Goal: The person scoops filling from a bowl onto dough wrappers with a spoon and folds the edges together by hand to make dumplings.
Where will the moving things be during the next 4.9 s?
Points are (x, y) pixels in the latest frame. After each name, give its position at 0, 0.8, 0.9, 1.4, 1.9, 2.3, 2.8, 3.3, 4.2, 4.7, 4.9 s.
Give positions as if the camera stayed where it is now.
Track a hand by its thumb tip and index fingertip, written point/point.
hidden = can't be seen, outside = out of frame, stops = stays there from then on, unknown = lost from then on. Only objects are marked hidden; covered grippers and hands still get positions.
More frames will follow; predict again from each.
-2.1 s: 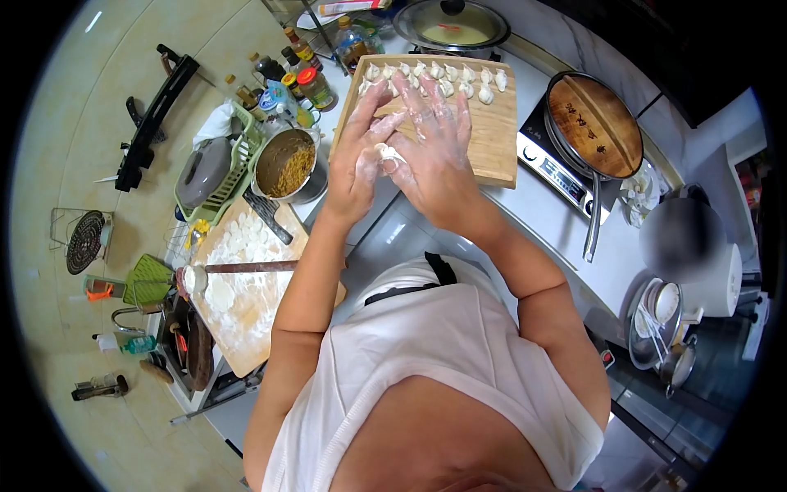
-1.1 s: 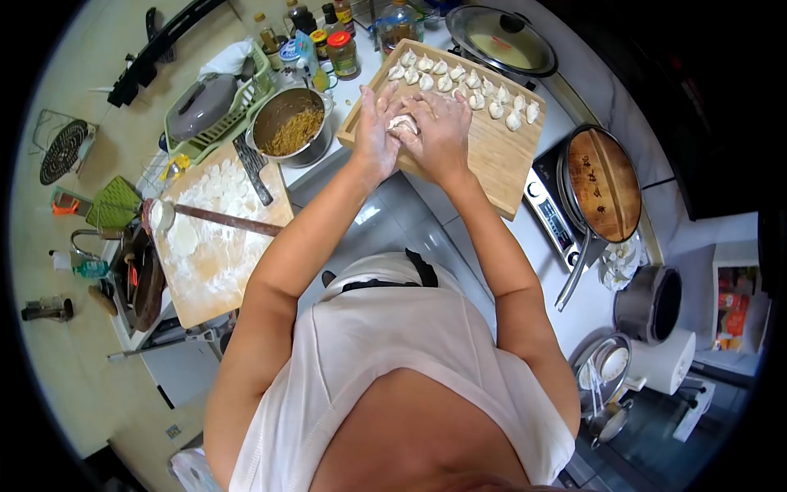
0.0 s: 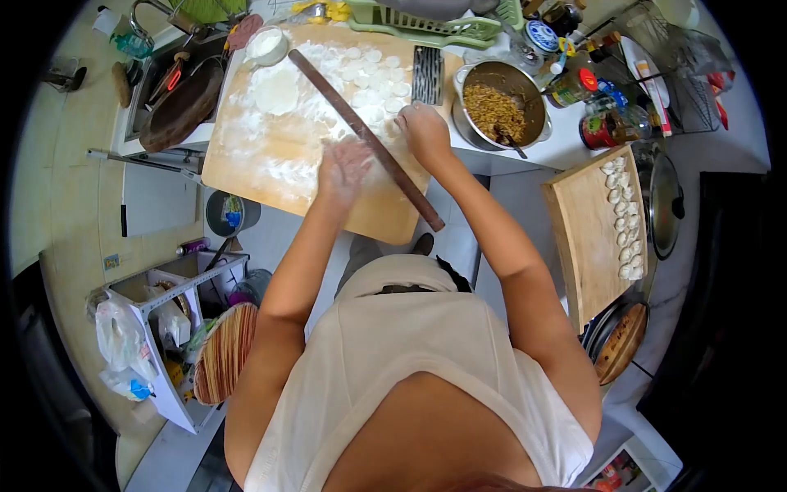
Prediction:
white folded dumpling: (401, 119) (447, 133) (455, 135) (618, 284) (616, 287) (624, 240) (626, 286) stops
white dough dumpling wrapper: (275, 91) hidden hidden hidden hidden (270, 81) (347, 109) (403, 129) (396, 104) (399, 97) (403, 94)
dark metal spoon: (510, 143) (510, 143) (510, 143) (510, 143) (510, 143) (510, 143) (510, 143) (510, 143) (497, 134) (489, 129) (493, 122)
left hand: (325, 142)/(355, 137) (268, 111)/(260, 108) (265, 97)/(255, 100) (269, 94)/(268, 95) (267, 108)/(263, 103) (266, 91)/(260, 92) (336, 103)/(332, 85) (390, 113)/(427, 124) (393, 92)/(397, 85) (391, 84)/(404, 77) (392, 79)/(406, 74)
right hand: (400, 121)/(406, 121) (414, 127)/(416, 124) (485, 139)/(491, 138) (639, 288)/(637, 291) (630, 291)/(630, 294) (630, 224)/(638, 217) (403, 121)/(397, 112) (425, 121)/(426, 119) (528, 132)/(528, 132) (504, 129)/(502, 135) (520, 132)/(515, 131)

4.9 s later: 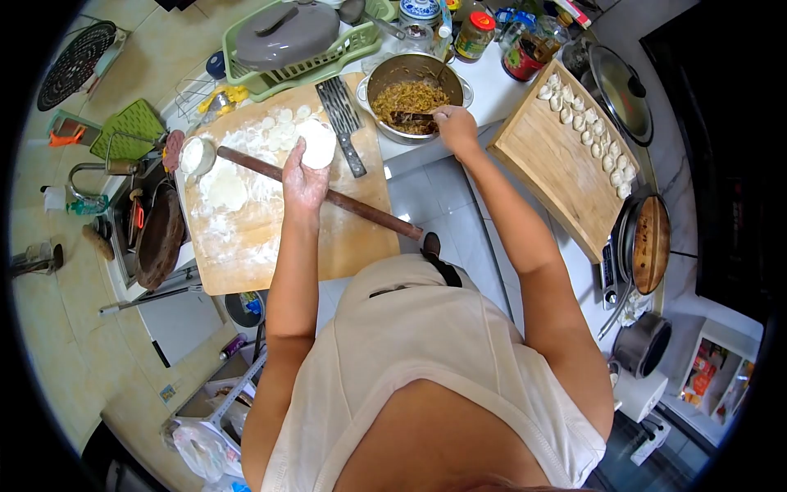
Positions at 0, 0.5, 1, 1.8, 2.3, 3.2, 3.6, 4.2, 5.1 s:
white dough dumpling wrapper: (316, 144) (318, 146) (327, 140) (339, 128) (338, 123) (329, 133) (341, 119) (370, 106) (362, 112)
dark metal spoon: (412, 117) (404, 123) (410, 124) (402, 119) (403, 113) (403, 114) (414, 102) (397, 110) (386, 117)
left hand: (298, 140)/(308, 126) (300, 141)/(313, 125) (311, 135)/(321, 120) (320, 121)/(332, 110) (321, 117)/(331, 107) (312, 127)/(321, 116) (318, 112)/(334, 101) (328, 95)/(368, 83) (312, 108)/(357, 92)
right hand: (439, 113)/(435, 114) (417, 119)/(420, 121) (432, 123)/(427, 123) (417, 114)/(417, 116) (425, 115)/(421, 116) (423, 110)/(420, 112) (441, 111)/(433, 106) (439, 139)/(427, 123) (421, 132)/(414, 127)

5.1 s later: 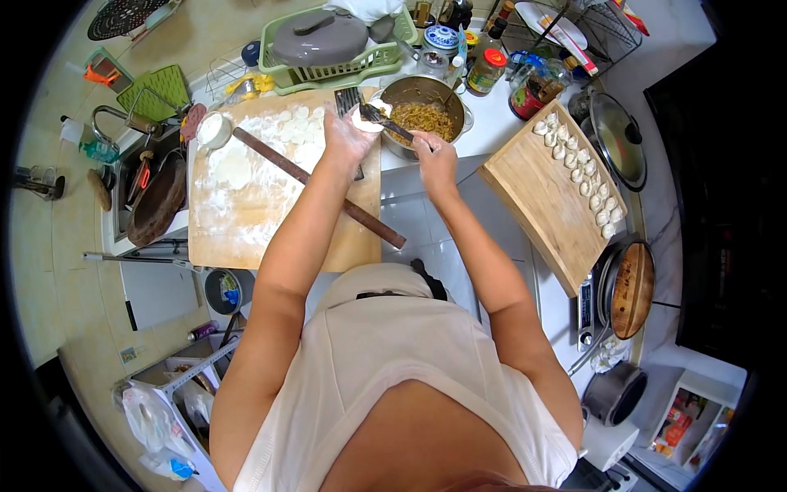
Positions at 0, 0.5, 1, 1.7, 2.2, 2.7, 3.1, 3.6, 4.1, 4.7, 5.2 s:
white dough dumpling wrapper: (370, 116) (357, 106) (346, 120) (366, 139) (365, 132) (366, 126) (364, 128) (355, 116) (343, 132) (348, 133) (352, 136)
dark metal spoon: (390, 124) (406, 114) (412, 123) (400, 131) (394, 127) (384, 131) (384, 133) (420, 123) (406, 137) (405, 134) (411, 132)
left hand: (328, 103)/(369, 98) (313, 99)/(355, 90) (308, 111)/(341, 103) (336, 125)/(362, 119) (338, 117)/(361, 109) (337, 110)/(367, 103) (330, 113)/(361, 111) (318, 108)/(349, 100) (308, 122)/(338, 114) (315, 122)/(344, 116) (319, 125)/(349, 120)
right hand: (418, 140)/(413, 135) (431, 144)/(429, 127) (429, 134)/(427, 126) (417, 137)/(415, 133) (410, 135)/(408, 131) (405, 153)/(403, 139) (419, 161)/(407, 143) (441, 150)/(437, 135) (420, 134)/(419, 135) (423, 134)/(420, 133) (436, 136)/(427, 136)

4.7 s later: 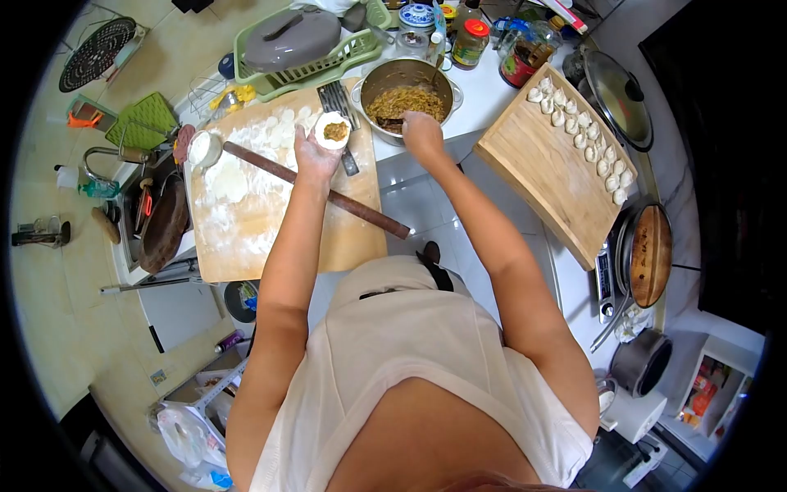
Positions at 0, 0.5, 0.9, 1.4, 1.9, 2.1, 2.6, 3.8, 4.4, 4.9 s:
white dough dumpling wrapper: (332, 130) (337, 133) (338, 135) (350, 126) (375, 113) (374, 111) (393, 114) (554, 186) (565, 196) (572, 201)
dark metal spoon: (391, 122) (400, 119) (396, 122) (417, 112) (407, 126) (418, 126) (434, 124) hidden hidden hidden
left hand: (296, 126)/(326, 114) (302, 128)/(331, 117) (302, 129)/(331, 120) (315, 118)/(345, 110) (336, 101)/(373, 95) (334, 101)/(371, 93) (355, 98)/(389, 93) (552, 167)/(562, 167) (558, 171)/(568, 167) (585, 202)/(584, 177)
right hand: (410, 119)/(407, 118) (424, 119)/(415, 120) (409, 120)/(403, 119) (435, 122)/(428, 117) (443, 147)/(429, 131) (452, 145)/(440, 128) (436, 123)/(437, 121) (568, 185)/(575, 180) (581, 193)/(589, 186) (588, 201)/(590, 197)

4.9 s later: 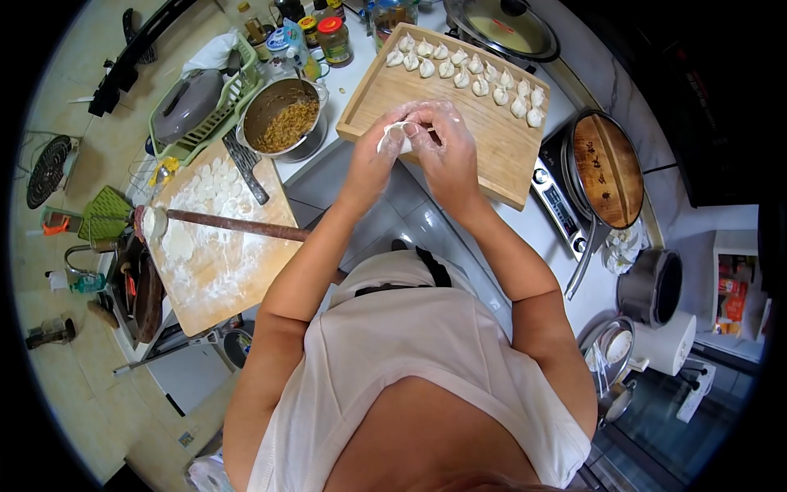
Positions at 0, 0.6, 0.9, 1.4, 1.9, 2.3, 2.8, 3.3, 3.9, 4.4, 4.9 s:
white dough dumpling wrapper: (396, 138) (393, 133) (394, 135) (402, 140) (400, 150) (381, 171) (385, 149) (317, 157) (254, 196) (232, 211) (289, 121)
left hand: (404, 131)/(414, 107) (366, 105)/(398, 96) (368, 105)/(399, 96) (373, 108)/(418, 93) (375, 126)/(419, 120) (382, 167)/(406, 114) (359, 121)/(372, 75) (278, 125)/(324, 113) (210, 210)/(235, 199) (184, 261)/(191, 257) (182, 244)/(187, 255)
right hand: (414, 128)/(415, 123) (393, 160)/(414, 101) (404, 152)/(420, 130) (403, 151)/(426, 102) (401, 153)/(397, 127) (381, 171)/(385, 147) (367, 148)/(361, 126) (331, 160)/(322, 142) (239, 207)/(240, 204) (232, 206)/(237, 206) (304, 116)/(311, 114)

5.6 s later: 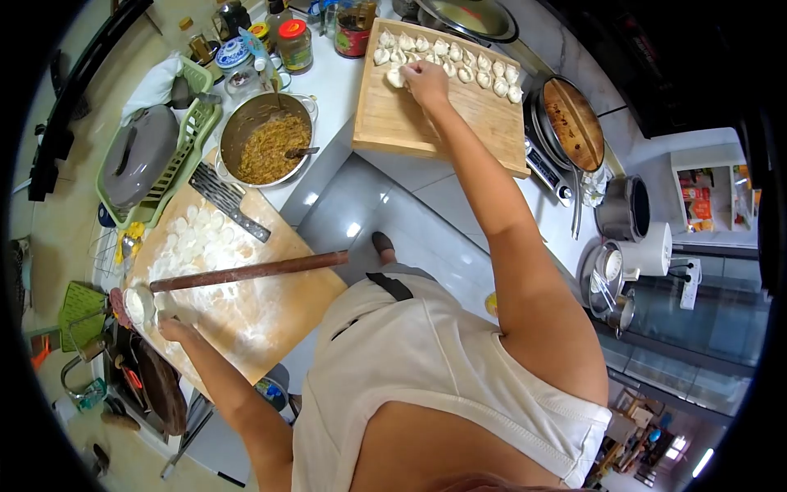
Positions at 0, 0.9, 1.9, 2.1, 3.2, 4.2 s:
white dough dumpling wrapper: (396, 77) (377, 77) stops
white dough dumpling wrapper: (166, 315) (173, 253) (213, 252) (213, 247) (218, 232) (232, 172)
dark metal spoon: (301, 153) (301, 153) (270, 167) (271, 157) (262, 170) (252, 166)
left hand: (158, 310)/(162, 310) (164, 265)/(163, 248) (200, 252)/(206, 235) (198, 248)/(205, 231) (202, 233)/(211, 218) (195, 185)/(223, 152)
right hand: (404, 70)/(407, 74) (308, 152)/(307, 144) (276, 152)/(275, 157) (282, 143)/(280, 144) (268, 162)/(272, 165) (290, 170)/(269, 162)

